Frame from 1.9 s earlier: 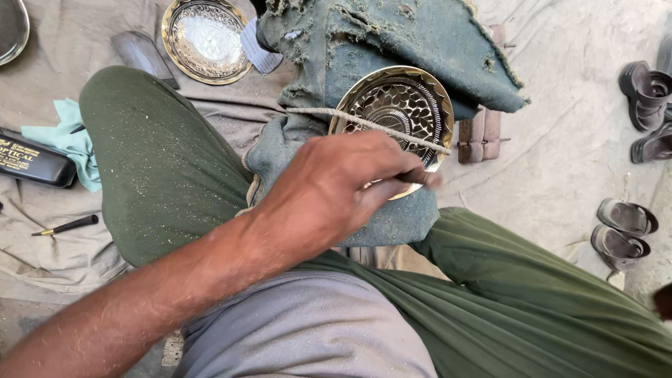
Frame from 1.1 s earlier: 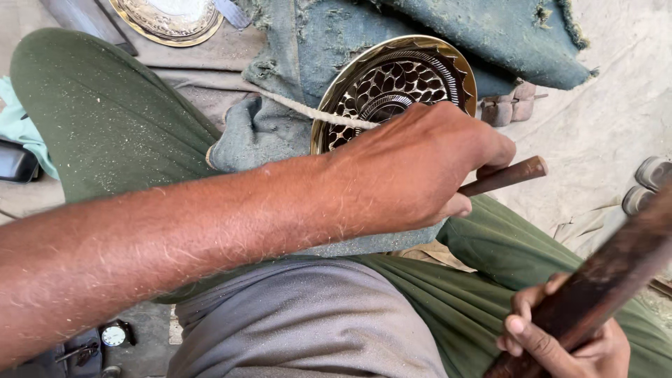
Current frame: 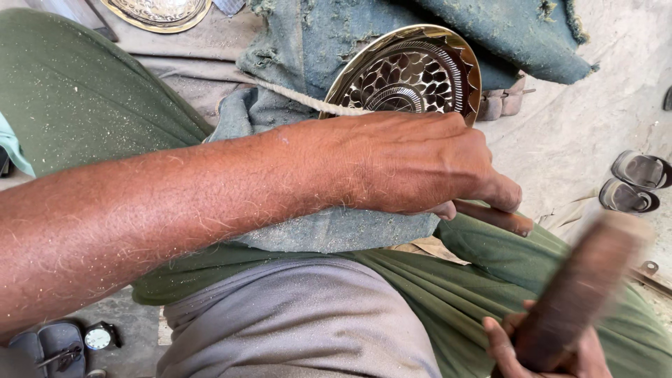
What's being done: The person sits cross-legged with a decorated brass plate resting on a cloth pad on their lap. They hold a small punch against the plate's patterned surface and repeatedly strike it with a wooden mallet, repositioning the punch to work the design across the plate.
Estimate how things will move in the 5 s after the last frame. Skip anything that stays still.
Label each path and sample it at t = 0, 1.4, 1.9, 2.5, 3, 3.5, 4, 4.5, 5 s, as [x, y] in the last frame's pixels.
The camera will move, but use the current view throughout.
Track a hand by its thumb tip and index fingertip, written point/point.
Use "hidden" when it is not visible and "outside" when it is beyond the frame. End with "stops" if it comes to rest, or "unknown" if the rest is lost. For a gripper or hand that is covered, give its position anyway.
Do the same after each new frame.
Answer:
small metal punch: [483, 214] [477, 200] [473, 185] [466, 173] [467, 150] [453, 143] [459, 211] [460, 224] [455, 225]
dark wooden mallet: [569, 305] [539, 284] [585, 280] [577, 268] [547, 219] [562, 198] [573, 338] [575, 328] [508, 309]
left hand: [447, 219]/[495, 206] [506, 211]/[463, 194] [504, 192]/[444, 183] [492, 179]/[448, 174] [434, 163]/[461, 140] [421, 159]/[432, 149] [463, 210]/[443, 197] [421, 237]/[475, 217] [419, 230]/[457, 217]
right hand: [495, 326]/[519, 323] [499, 319]/[516, 316] [520, 310]/[532, 302] [516, 294]/[528, 296] [535, 265]/[543, 247] [538, 241]/[554, 241] [514, 333]/[551, 304] [482, 331]/[495, 329] [472, 327]/[485, 327]

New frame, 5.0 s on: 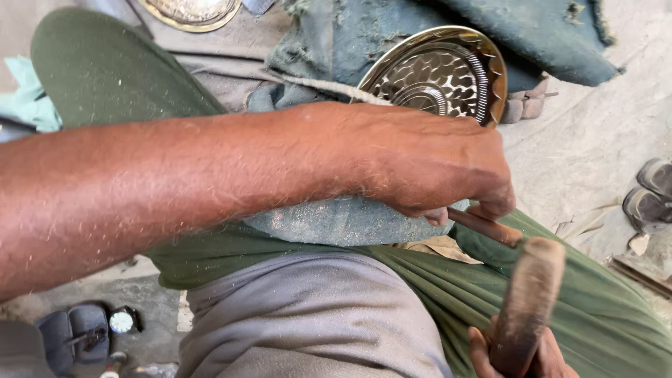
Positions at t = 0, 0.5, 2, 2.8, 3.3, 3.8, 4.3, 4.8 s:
small metal punch: [476, 224] [474, 221] [462, 198] [470, 171] [474, 161] [468, 162] [450, 218] [446, 237]
dark wooden mallet: [523, 315] [573, 331] [521, 276] [538, 253] [534, 249] [560, 237] [489, 307] [489, 310]
left hand: [439, 227]/[478, 215] [440, 219]/[468, 210] [492, 214]/[437, 190] [487, 188]/[430, 176] [480, 171]/[459, 164] [479, 174]/[442, 167] [404, 224]/[440, 210] [401, 224]/[427, 220]
right hand: [485, 331]/[499, 331] [476, 326]/[496, 327] [479, 309]/[494, 303] [498, 295]/[510, 266] [500, 294]/[507, 259] [513, 275]/[526, 248] [444, 332]/[463, 327] [459, 328]/[480, 331]

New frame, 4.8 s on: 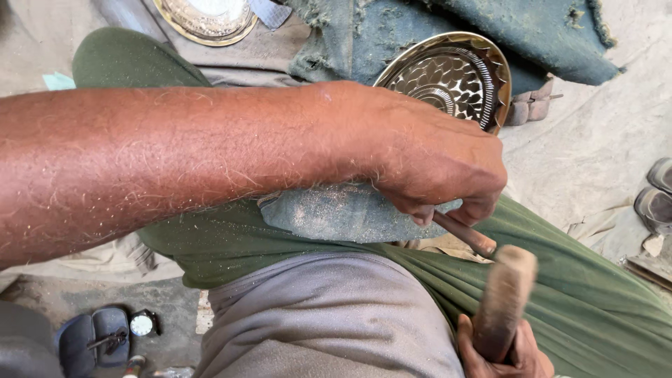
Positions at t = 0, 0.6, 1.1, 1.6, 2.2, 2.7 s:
small metal punch: [458, 230] [461, 217] [455, 215] [452, 202] [449, 195] [454, 191]
dark wooden mallet: [501, 310] [513, 301] [515, 297] [519, 289] [510, 280] [502, 273]
left hand: [414, 218]/[439, 214] [415, 213]/[437, 200] [417, 208]/[438, 205] [423, 203]/[432, 189] [447, 201]/[428, 181] [475, 209]/[431, 174]
right hand: [472, 328]/[492, 330] [460, 318]/[476, 319] [461, 314]/[476, 317] [461, 310]/[476, 309] [458, 307]/[471, 304] [450, 305]/[464, 296]

